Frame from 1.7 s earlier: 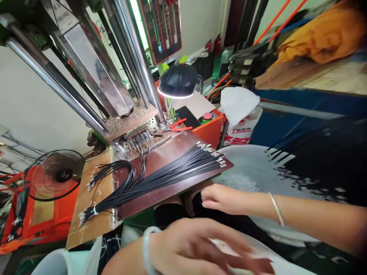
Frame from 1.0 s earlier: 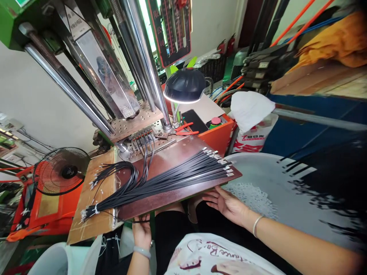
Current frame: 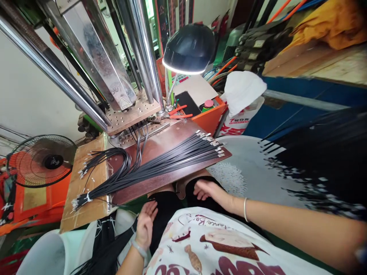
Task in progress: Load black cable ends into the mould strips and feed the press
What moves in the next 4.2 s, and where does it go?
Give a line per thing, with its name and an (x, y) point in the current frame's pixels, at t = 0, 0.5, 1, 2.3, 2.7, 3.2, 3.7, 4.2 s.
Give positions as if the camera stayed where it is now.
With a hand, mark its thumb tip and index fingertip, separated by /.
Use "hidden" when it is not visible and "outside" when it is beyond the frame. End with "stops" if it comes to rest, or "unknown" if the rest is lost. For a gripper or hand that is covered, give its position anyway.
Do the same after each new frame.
slotted metal mould strip: (158, 131) (158, 131) (156, 129) (180, 122) (180, 122) (180, 122) (180, 122) (163, 133)
small bunch of black cables: hidden (171, 151) (171, 151) (177, 144) (180, 135) (180, 134) (169, 139) (141, 135)
left hand: (147, 211)/(149, 200) (112, 196)/(114, 194) (164, 175)/(161, 157) (164, 161)/(156, 157) (177, 145)/(168, 148) (179, 143)/(169, 146) (163, 137)/(162, 139) (157, 124)/(159, 124)
right hand: (195, 180)/(194, 188) (181, 177)/(181, 176) (169, 129)/(167, 130) (213, 118)/(212, 116) (208, 118)/(207, 117) (197, 118)/(195, 121) (180, 133)/(179, 136) (168, 136)/(165, 134)

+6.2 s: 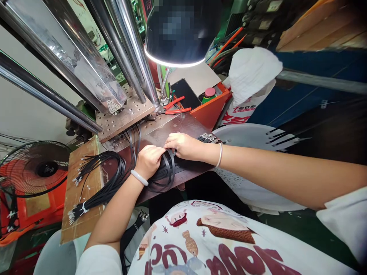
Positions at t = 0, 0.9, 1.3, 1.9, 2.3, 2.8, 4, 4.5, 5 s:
slotted metal mould strip: hidden (162, 151) (160, 153) (164, 150) (163, 150) (171, 145) (167, 150) stops
slotted metal mould strip: hidden (127, 114) (127, 114) (127, 114) (127, 114) (127, 114) (127, 114) (128, 120) (146, 131)
small bunch of black cables: (134, 143) (134, 143) (134, 143) (134, 143) (134, 143) (134, 143) (134, 143) (134, 144) (147, 150)
left hand: (160, 153)/(166, 152) (151, 148)/(154, 147) (152, 150)/(156, 151) (160, 158)/(164, 160) (153, 151)/(157, 151) (157, 152)/(161, 153) (152, 158)/(158, 156) (114, 134)/(116, 127) (133, 138)/(130, 137)
right hand: (172, 148)/(164, 152) (176, 143)/(171, 147) (174, 143)/(171, 147) (176, 143)/(172, 147) (178, 144)/(170, 144) (191, 130)/(186, 134) (173, 150)/(170, 144) unknown

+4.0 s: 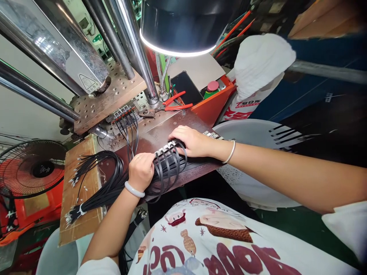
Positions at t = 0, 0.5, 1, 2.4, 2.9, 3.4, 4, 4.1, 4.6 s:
slotted metal mould strip: (166, 149) (167, 149) (167, 149) (159, 145) (125, 117) (127, 121) (125, 121) (128, 124) (122, 123)
slotted metal mould strip: (123, 112) (124, 117) (143, 129) stops
small bunch of black cables: (131, 137) (130, 142) (140, 148) (94, 158) (98, 160) stops
small bunch of black cables: (168, 167) (172, 164) (172, 164) (166, 159) (130, 143) (131, 145) (128, 145) (130, 147) (127, 148)
left hand: (150, 158)/(156, 157) (110, 133)/(113, 125) (130, 137)/(127, 135) (65, 160)/(61, 168) unknown

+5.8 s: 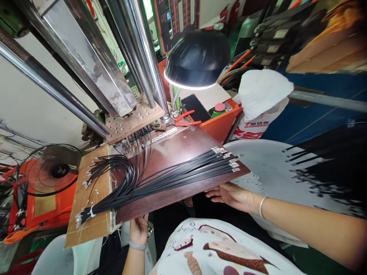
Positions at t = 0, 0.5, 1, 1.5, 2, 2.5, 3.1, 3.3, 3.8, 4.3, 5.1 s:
slotted metal mould strip: (162, 135) (162, 135) (154, 140) (169, 146) (169, 146) (169, 146) (169, 146) (169, 146) (168, 156) (167, 154) (172, 156)
small bunch of black cables: (179, 166) (179, 166) (179, 166) (179, 166) (180, 161) (167, 158) (146, 157) (147, 158) (155, 160) (159, 162) (175, 173)
left hand: (131, 211)/(133, 203) (110, 188)/(114, 189) (115, 163)/(115, 159) (172, 178)/(168, 166) (175, 173)/(164, 173) (169, 154)/(172, 148) (161, 144)/(160, 143) (162, 144)/(161, 143) (163, 145)/(164, 144) (166, 150)/(167, 151) (162, 155)/(166, 156)
right hand: (211, 182)/(208, 189) (188, 214)/(198, 223) (165, 138)/(162, 137) (195, 132)/(192, 125) (219, 129)/(217, 125) (175, 149)/(170, 152) (167, 155)/(162, 149) (163, 151)/(164, 154) (177, 147)/(175, 149) (173, 152)/(174, 155) (184, 148)/(178, 151)

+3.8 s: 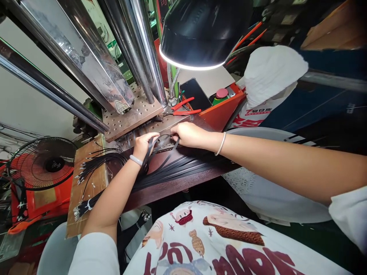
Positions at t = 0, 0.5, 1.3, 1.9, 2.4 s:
slotted metal mould strip: (164, 147) (163, 146) (168, 148) (175, 144) (173, 146)
small bunch of black cables: (151, 152) (155, 154) (171, 166) (173, 165) (170, 165)
left hand: (158, 137)/(160, 136) (162, 142)/(163, 143) (158, 148)/(162, 148) (160, 153)/(165, 154) (153, 154)/(155, 155)
right hand: (174, 138)/(172, 140) (169, 144)/(170, 147) (181, 140)/(174, 143) (203, 148)/(200, 150) (207, 139)/(203, 142)

